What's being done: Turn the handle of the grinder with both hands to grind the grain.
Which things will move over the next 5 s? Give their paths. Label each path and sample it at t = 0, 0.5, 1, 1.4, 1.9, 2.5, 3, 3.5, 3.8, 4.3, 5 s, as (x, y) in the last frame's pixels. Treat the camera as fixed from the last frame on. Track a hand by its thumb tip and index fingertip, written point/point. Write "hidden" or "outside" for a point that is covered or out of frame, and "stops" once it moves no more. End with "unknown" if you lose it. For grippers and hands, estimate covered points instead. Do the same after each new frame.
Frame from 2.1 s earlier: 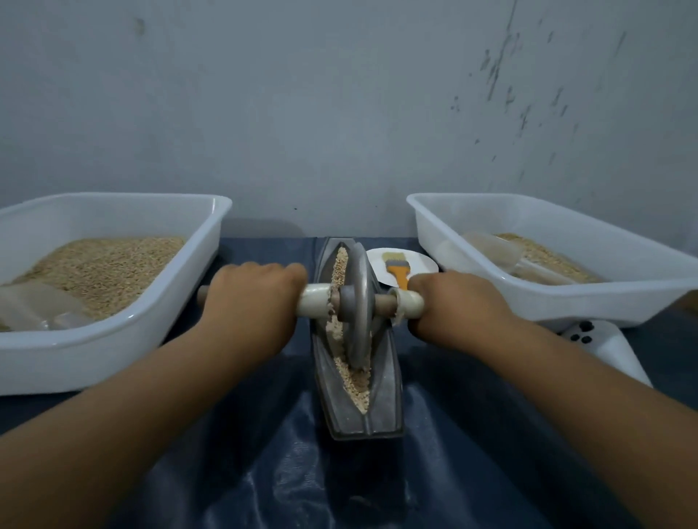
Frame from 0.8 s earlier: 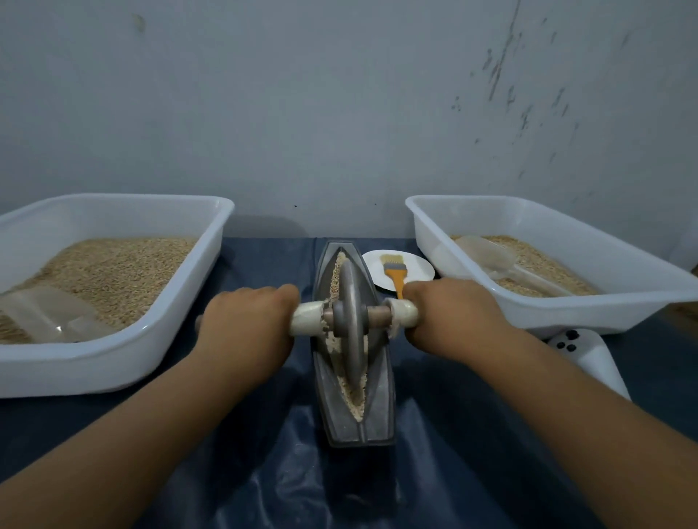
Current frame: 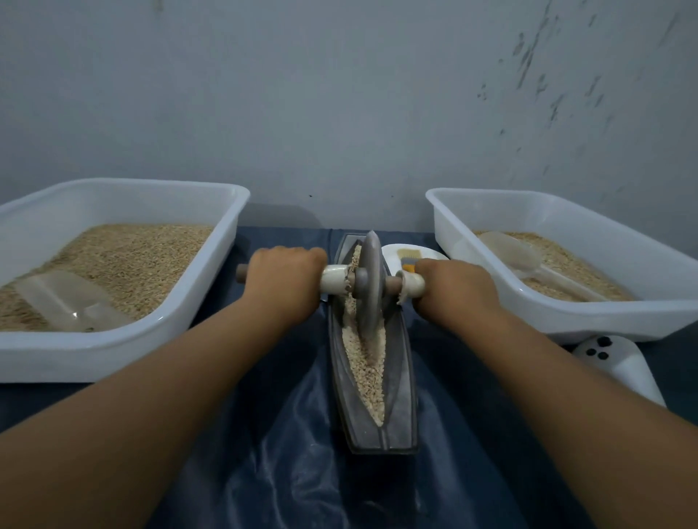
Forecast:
metal grinding wheel with axle handles: (371, 284) (371, 324) (372, 279) (380, 334) (369, 270) (376, 328) (360, 277) (376, 329) (363, 294) (364, 306) (362, 271)
left hand: (315, 285)/(313, 272) (299, 326)/(297, 317) (318, 277)/(316, 264) (289, 343)/(300, 322) (314, 269)/(314, 260) (290, 332)/(295, 322) (309, 284)/(306, 273) (280, 330)/(283, 322) (293, 296)/(289, 290) (289, 312)/(286, 307) (303, 277)/(300, 267)
right hand: (419, 291)/(414, 280) (433, 334)/(443, 328) (414, 295)/(409, 281) (440, 354)/(448, 342) (408, 281)/(411, 275) (431, 341)/(442, 327) (413, 284)/(416, 275) (443, 347)/(458, 339) (428, 301)/(429, 294) (429, 311)/(435, 304) (420, 282)/(423, 272)

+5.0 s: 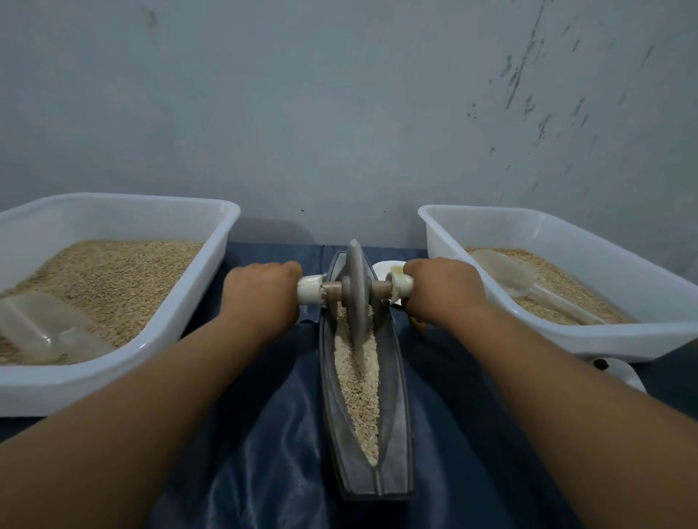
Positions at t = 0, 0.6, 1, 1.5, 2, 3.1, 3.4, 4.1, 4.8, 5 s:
metal grinding wheel with axle handles: (356, 290) (367, 361) (366, 290) (367, 337) (358, 303) (354, 303) (357, 296) (367, 337) (363, 346) (366, 356)
left hand: (294, 297)/(291, 287) (256, 380)/(259, 368) (300, 286)/(299, 276) (282, 334)/(284, 328) (293, 301)/(289, 295) (293, 306)/(288, 300) (294, 297)/(290, 292) (284, 332)/(281, 332) (280, 346)/(276, 343) (270, 358)/(270, 355)
right hand: (414, 302)/(417, 292) (437, 367)/(450, 360) (408, 304)/(411, 298) (429, 353)/(437, 347) (414, 312)/(409, 301) (415, 314)/(416, 305) (411, 305)/(411, 297) (425, 346)/(436, 342) (432, 350)/(445, 349) (430, 360)/(444, 355)

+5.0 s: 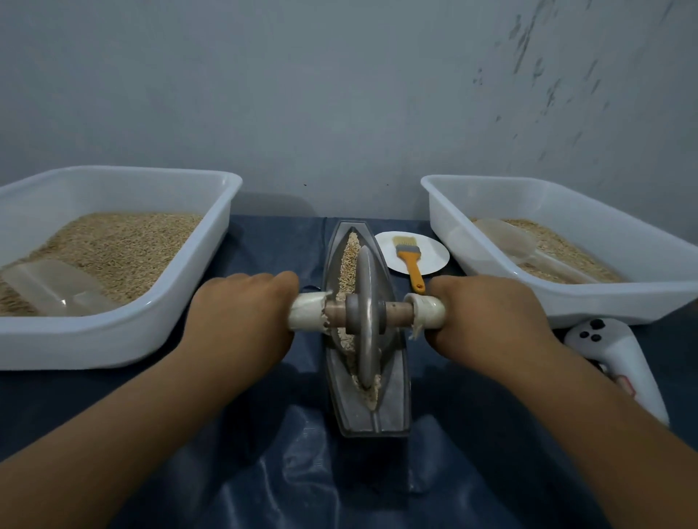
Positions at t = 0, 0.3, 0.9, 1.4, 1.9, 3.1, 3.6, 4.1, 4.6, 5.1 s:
metal grinding wheel with axle handles: (366, 314) (363, 268) (367, 316) (362, 263) (366, 313) (371, 301) (365, 284) (360, 285) (365, 276) (363, 293)
left hand: (275, 317)/(274, 312) (300, 269)/(298, 259) (278, 325)/(277, 317) (300, 265)/(299, 256) (276, 321)/(275, 315) (284, 301)/(286, 294) (300, 278)/(297, 272) (289, 289)/(287, 283) (300, 273)/(298, 264) (291, 295)/(289, 288)
right hand: (428, 319)/(441, 314) (417, 284)/(416, 273) (427, 319)/(435, 309) (411, 276)/(406, 266) (427, 319)/(438, 311) (421, 310)/(430, 303) (419, 295)/(426, 290) (420, 291)/(421, 284) (415, 288)/(419, 281) (420, 299)/(426, 291)

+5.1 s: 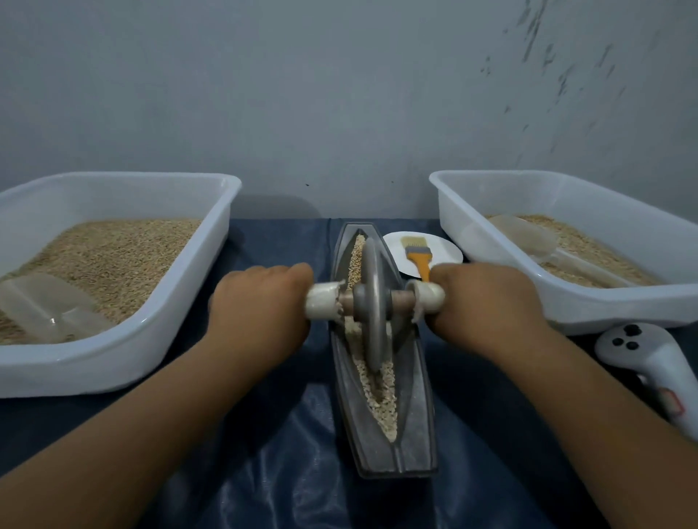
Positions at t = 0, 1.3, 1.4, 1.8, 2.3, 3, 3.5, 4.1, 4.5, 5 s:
metal grinding wheel with axle handles: (374, 302) (369, 259) (370, 258) (388, 321) (368, 270) (385, 335) (369, 253) (380, 326) (371, 252) (381, 330)
left hand: (296, 306)/(294, 300) (303, 267)/(303, 256) (303, 262)/(304, 252) (295, 318)/(300, 310) (303, 275)/(301, 268) (283, 348)/(285, 336) (306, 254)/(307, 247) (286, 340)/(287, 329) (309, 253)/(309, 245) (282, 342)/(285, 331)
right hand: (436, 307)/(443, 298) (426, 270)/(430, 259) (422, 271)/(429, 261) (443, 336)/(458, 327) (424, 276)/(423, 268) (454, 343)/(470, 332) (425, 267)/(427, 257) (445, 331)/(458, 322) (422, 266)/(427, 258) (443, 339)/(453, 323)

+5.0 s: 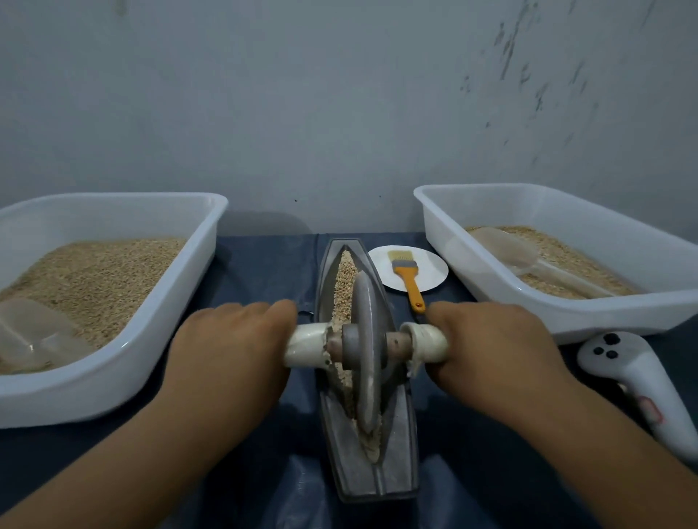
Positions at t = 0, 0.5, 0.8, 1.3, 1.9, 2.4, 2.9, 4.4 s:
metal grinding wheel with axle handles: (365, 346) (351, 270) (355, 294) (364, 323) (352, 310) (361, 314) (354, 317) (361, 314)
left hand: (266, 361)/(269, 350) (291, 278)/(289, 271) (292, 297)/(286, 291) (281, 326)/(282, 320) (277, 318)/(275, 314) (277, 325)/(275, 316) (271, 331)/(270, 325) (278, 314)/(276, 311)
right hand: (427, 353)/(436, 336) (403, 273)/(411, 267) (411, 300)/(408, 286) (422, 335)/(434, 329) (413, 314)/(416, 304) (415, 319)/(427, 311) (415, 317)/(421, 306) (421, 320)/(426, 316)

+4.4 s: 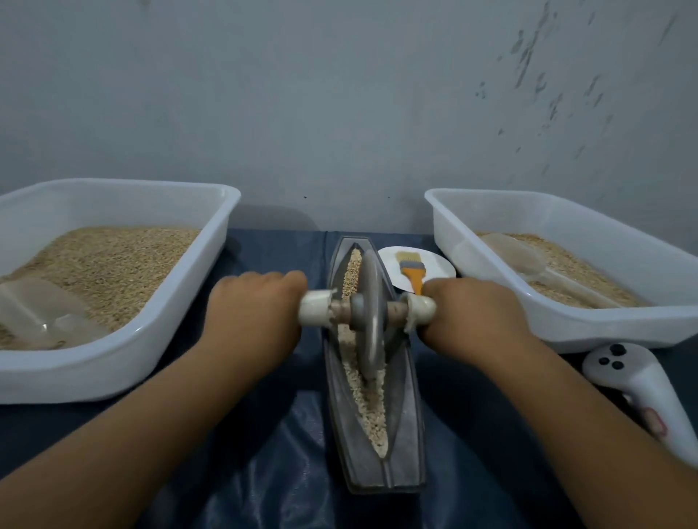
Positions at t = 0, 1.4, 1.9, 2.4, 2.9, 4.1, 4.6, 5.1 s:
metal grinding wheel with axle handles: (371, 312) (375, 341) (360, 275) (367, 307) (377, 341) (373, 313) (371, 319) (362, 300)
left hand: (288, 308)/(287, 305) (273, 338)/(273, 340) (296, 279)/(294, 271) (292, 303)/(290, 300) (278, 338)/(277, 337) (297, 305)/(298, 302) (292, 310)/(293, 310) (295, 303)/(294, 297)
right hand: (429, 322)/(434, 318) (449, 353)/(457, 346) (416, 286)/(420, 279) (426, 317)/(433, 311) (447, 353)/(457, 345) (432, 330)/(433, 323) (434, 331)/(437, 325) (423, 306)/(417, 293)

